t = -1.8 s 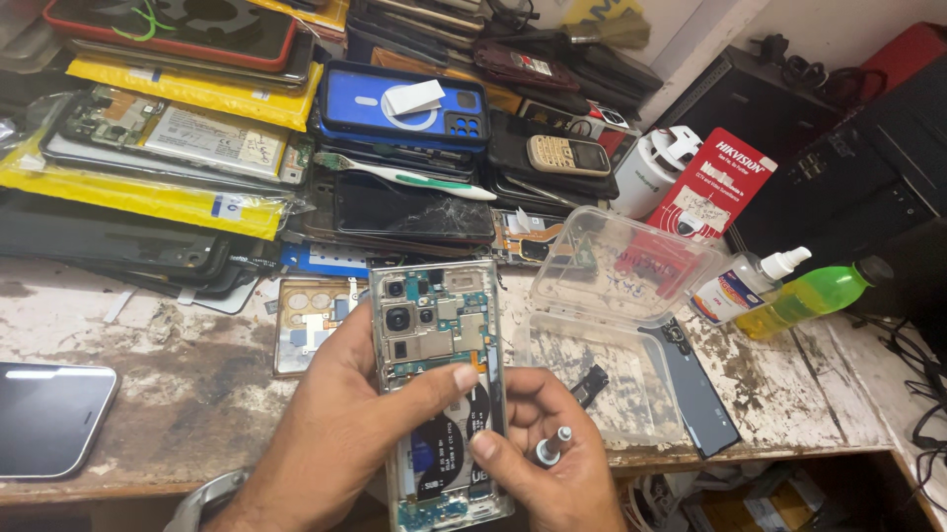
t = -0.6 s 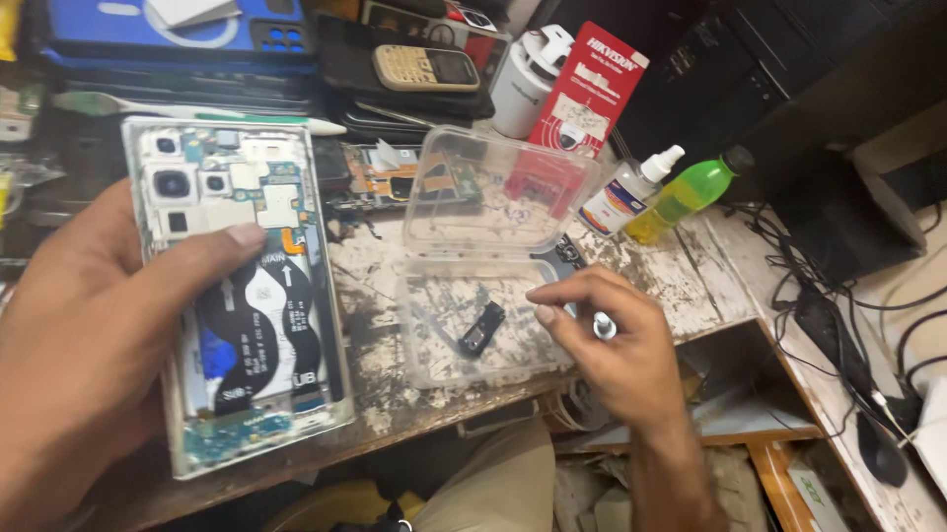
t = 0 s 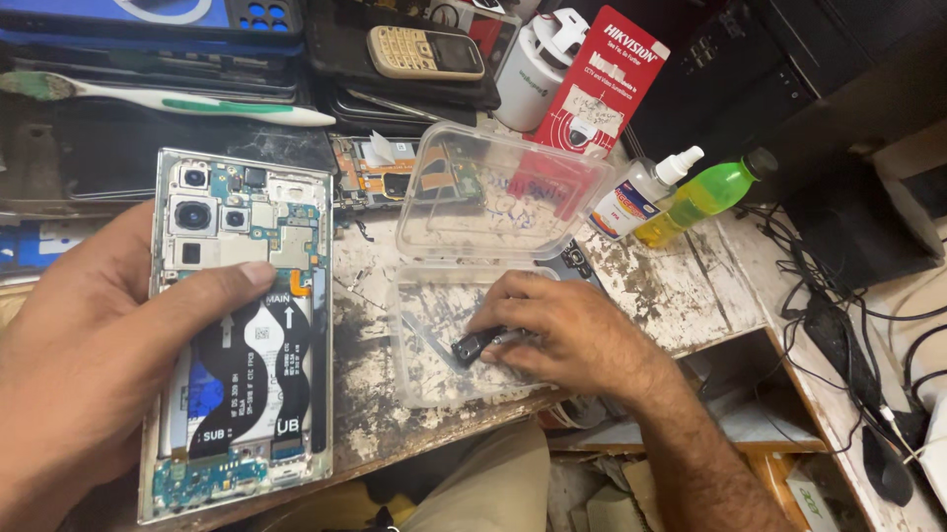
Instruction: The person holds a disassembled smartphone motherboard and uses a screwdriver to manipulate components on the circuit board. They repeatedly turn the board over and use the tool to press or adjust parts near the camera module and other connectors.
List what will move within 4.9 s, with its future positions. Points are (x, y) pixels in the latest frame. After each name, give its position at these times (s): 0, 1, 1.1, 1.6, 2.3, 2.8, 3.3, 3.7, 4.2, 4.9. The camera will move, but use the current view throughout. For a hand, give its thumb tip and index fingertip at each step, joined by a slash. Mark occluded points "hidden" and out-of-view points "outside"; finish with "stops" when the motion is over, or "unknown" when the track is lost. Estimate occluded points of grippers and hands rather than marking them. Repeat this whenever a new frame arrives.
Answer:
disassembled smartphone: (241, 334) (283, 367) (299, 381) (282, 421) (261, 397) (259, 405) (291, 415) (286, 413) (280, 421) (282, 425)
small silver screwdriver: hidden (568, 299) (557, 295) (483, 307) (430, 379) (422, 399) (451, 399) (418, 409) (407, 407) (418, 405)
small square earpiece speaker module: hidden (477, 294) (463, 308) (397, 341) (317, 311) (346, 309) (360, 317) (351, 315) (342, 318) (338, 319)
left hand: (252, 279)/(269, 236) (302, 332)/(304, 243) (303, 353)/(309, 256) (310, 376)/(341, 303) (303, 323)/(314, 339) (318, 344)/(321, 329) (320, 339)/(315, 239) (309, 317)/(316, 270) (301, 315)/(303, 286) (310, 317)/(297, 285)
right hand: (493, 362)/(474, 329) (498, 299)/(496, 270) (486, 301)/(498, 260) (410, 324)/(393, 261) (330, 357)/(343, 301) (359, 344)/(364, 304) (390, 358)/(393, 322) (385, 362)/(378, 321) (367, 366)/(358, 318) (368, 356)/(357, 315)

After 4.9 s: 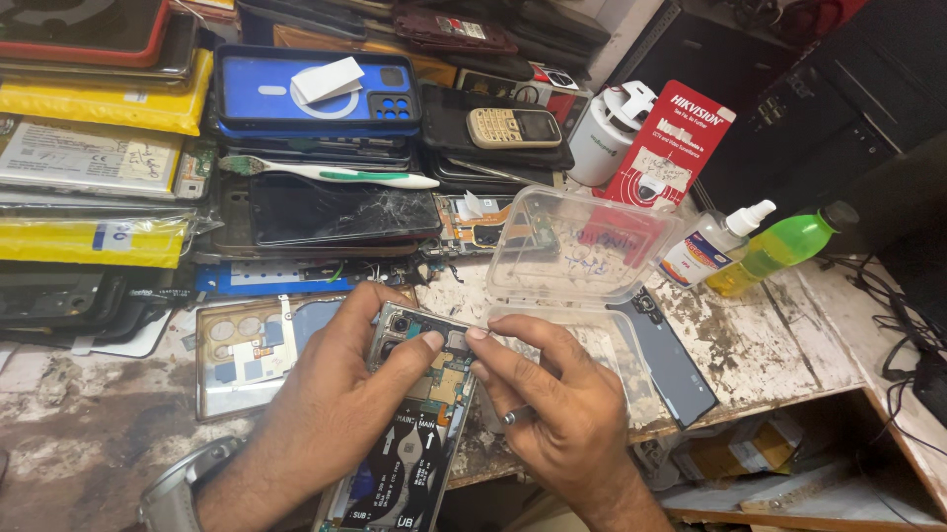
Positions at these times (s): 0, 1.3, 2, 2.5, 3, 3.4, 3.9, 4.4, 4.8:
disassembled smartphone: (411, 423) (397, 434) (388, 433) (388, 438) (384, 442) (386, 443) (389, 441) (389, 431) (391, 432)
small silver screwdriver: (519, 415) (530, 372) (513, 370) (519, 363) (512, 362) (518, 364) (519, 370) (517, 360) (511, 341)
small square earpiece speaker module: (456, 340) (450, 350) (434, 338) (435, 342) (432, 351) (435, 352) (437, 349) (437, 337) (435, 336)
left hand: (436, 336)/(421, 312) (423, 353)/(409, 322) (416, 339)/(393, 317) (417, 344)/(389, 320) (413, 355)/(392, 323) (416, 351)/(393, 326) (412, 356)/(400, 329) (413, 356)/(403, 315) (415, 352)/(405, 312)
right hand: (476, 372)/(473, 337) (473, 347)/(474, 343) (452, 351)/(453, 322) (464, 348)/(449, 320) (452, 353)/(452, 341) (465, 358)/(455, 338) (461, 355)/(459, 341) (461, 348)/(460, 328) (447, 338)/(448, 325)

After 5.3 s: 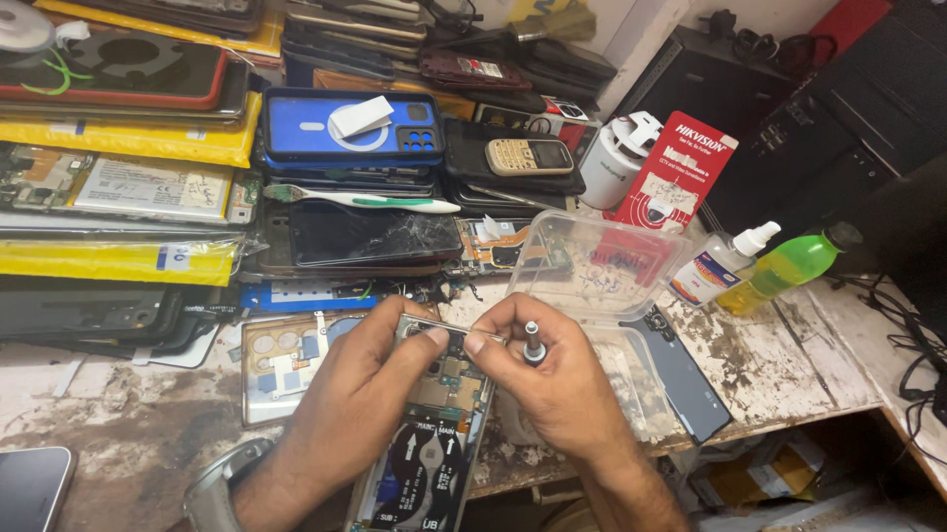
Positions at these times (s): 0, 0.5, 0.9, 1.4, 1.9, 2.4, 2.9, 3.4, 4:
disassembled smartphone: (431, 430) (413, 422) (464, 373) (446, 340) (440, 342) (440, 338) (432, 331) (435, 314) (440, 313)
small silver screwdriver: (533, 346) (518, 385) (571, 343) (591, 366) (609, 384) (641, 374) (678, 364) (644, 363) (573, 391)
small square earpiece speaker module: (462, 344) (442, 321) (507, 279) (477, 244) (471, 246) (473, 242) (450, 231) (428, 217) (433, 217)
long black loudspeaker module: hidden (580, 384) (580, 384) (580, 384) (581, 392) (602, 377) (626, 336) (547, 362) (478, 402)
left hand: (436, 336)/(443, 339) (390, 317)/(407, 322) (477, 395)/(479, 327) (461, 352)/(459, 302) (454, 356)/(451, 310) (455, 348)/(447, 310) (448, 331)/(451, 292) (445, 351)/(439, 274) (449, 358)/(442, 276)
right hand: (474, 342)/(477, 342) (465, 369)/(471, 339) (520, 330)/(519, 311) (598, 408)/(583, 374) (582, 408)/(588, 385) (614, 399)/(610, 381) (625, 348)/(625, 334) (584, 347)/(593, 332) (507, 387)/(519, 374)

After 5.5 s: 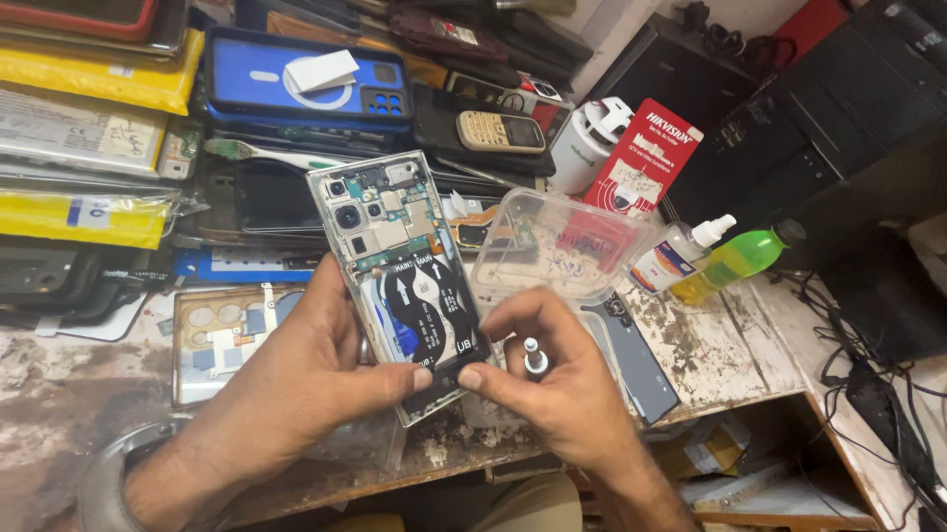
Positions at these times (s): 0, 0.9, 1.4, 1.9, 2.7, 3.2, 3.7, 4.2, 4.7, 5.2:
disassembled smartphone: (402, 285) (394, 278) (389, 278) (391, 283) (390, 380) (389, 405) (409, 416) (426, 392) (422, 395) (385, 426)
small silver screwdriver: (534, 359) (526, 349) (523, 359) (515, 367) (498, 398) (494, 432) (518, 491) (506, 490) (480, 497) (536, 436)
small square earpiece speaker module: (400, 171) (405, 168) (394, 164) (406, 168) (422, 249) (437, 278) (456, 304) (477, 301) (459, 305) (436, 306)
long black loudspeaker module: (445, 384) (438, 386) (436, 391) (430, 392) (410, 506) outside hidden hidden hidden outside
left hand: (420, 376)/(414, 242) (408, 386)/(393, 231) (416, 378)/(385, 252) (404, 388)/(390, 253) (399, 486)/(381, 349) (381, 420)/(386, 380) (404, 442)/(377, 389) (423, 445)/(384, 369) (417, 449)/(384, 386) (383, 433)/(360, 390)
right hand: (466, 375)/(487, 328) (465, 364)/(466, 352) (458, 385)/(462, 356) (459, 369)/(462, 367) (438, 403)/(433, 382) (425, 434)/(428, 399) (446, 425)/(467, 387) (453, 418)/(467, 389) (444, 420)/(449, 389) (469, 398)/(490, 361)

